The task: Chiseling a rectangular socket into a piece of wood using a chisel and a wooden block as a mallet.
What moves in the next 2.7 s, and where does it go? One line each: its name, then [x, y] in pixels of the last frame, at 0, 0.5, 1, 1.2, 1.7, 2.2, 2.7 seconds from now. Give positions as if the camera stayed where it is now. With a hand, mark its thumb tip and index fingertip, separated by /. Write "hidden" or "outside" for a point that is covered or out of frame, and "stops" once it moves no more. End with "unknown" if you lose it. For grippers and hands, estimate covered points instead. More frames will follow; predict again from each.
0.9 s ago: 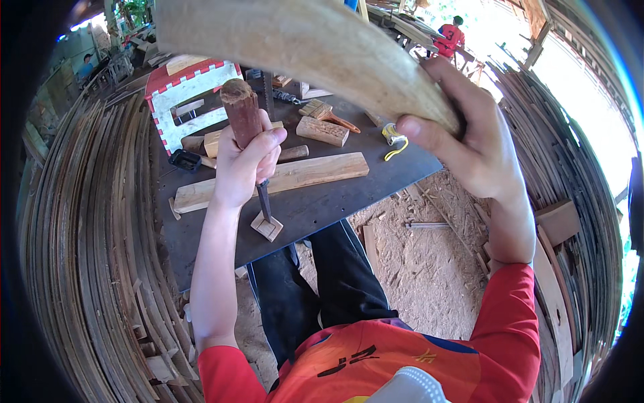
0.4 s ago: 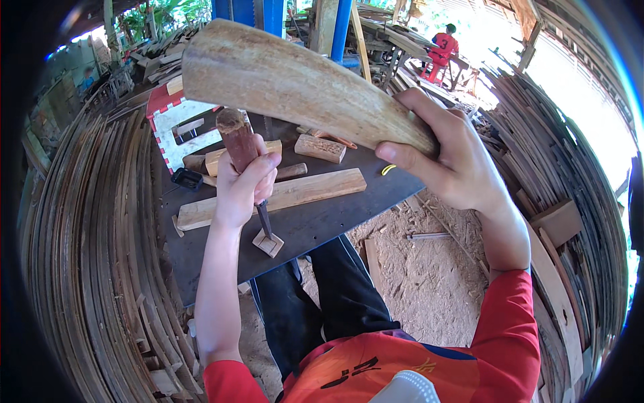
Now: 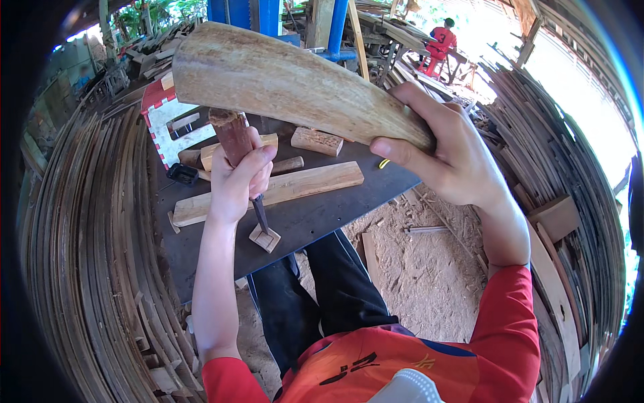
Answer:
large tapered wooden mallet block: [300, 87] [313, 32] [313, 34] [294, 91] [294, 70] [300, 74] [303, 107]
right hand: [380, 151]/[390, 117] [391, 114]/[399, 88] [393, 109]/[401, 77] [368, 149]/[378, 112] [380, 140]/[391, 103] [377, 147]/[386, 108] [377, 169]/[387, 120]

